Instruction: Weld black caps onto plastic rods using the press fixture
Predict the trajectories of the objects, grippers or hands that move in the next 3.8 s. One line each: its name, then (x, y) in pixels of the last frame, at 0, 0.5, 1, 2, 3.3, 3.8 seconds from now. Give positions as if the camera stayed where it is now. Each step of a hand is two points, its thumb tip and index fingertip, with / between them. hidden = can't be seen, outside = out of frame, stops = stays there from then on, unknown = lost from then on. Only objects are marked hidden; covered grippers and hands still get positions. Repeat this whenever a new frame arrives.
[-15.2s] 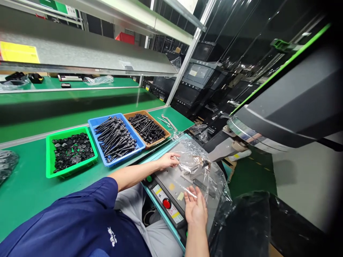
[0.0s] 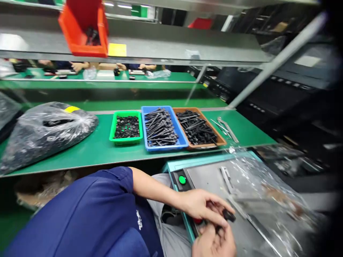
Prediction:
black plastic rod with cap: (221, 220) (229, 210) (236, 224) (217, 205) (267, 199) (270, 199)
clear plastic film sheet: (271, 200) (271, 200) (271, 200) (279, 205) (279, 193) (280, 210)
left hand: (229, 231)/(233, 215) (231, 220)/(239, 203) (223, 195)/(224, 188) (251, 188)/(244, 186) (257, 184)/(253, 184) (246, 191)/(240, 191)

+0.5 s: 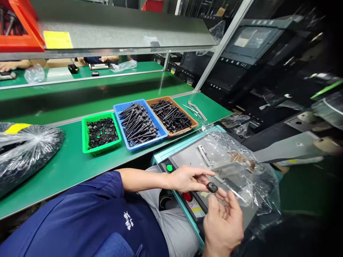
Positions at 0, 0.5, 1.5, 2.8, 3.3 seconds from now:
black plastic rod with cap: (209, 186) (216, 195) (201, 182) (233, 163) (235, 163)
clear plastic film sheet: (242, 168) (242, 168) (241, 167) (240, 157) (242, 169)
left hand: (212, 194)/(215, 175) (203, 171)/(203, 165) (222, 159)/(217, 159) (225, 154)/(222, 155) (218, 163)/(215, 164)
right hand: (210, 196)/(226, 190) (224, 194)/(234, 193) (212, 170)/(215, 167) (247, 161)/(246, 159) (244, 177)/(254, 174)

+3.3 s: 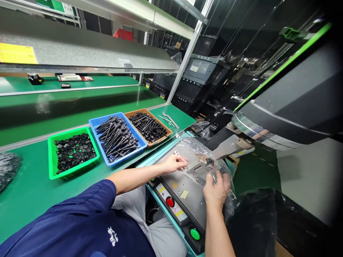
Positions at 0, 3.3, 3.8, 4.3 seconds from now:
left hand: (189, 165)/(187, 167) (154, 175)/(156, 162) (154, 175)/(156, 163) (162, 168)/(163, 161)

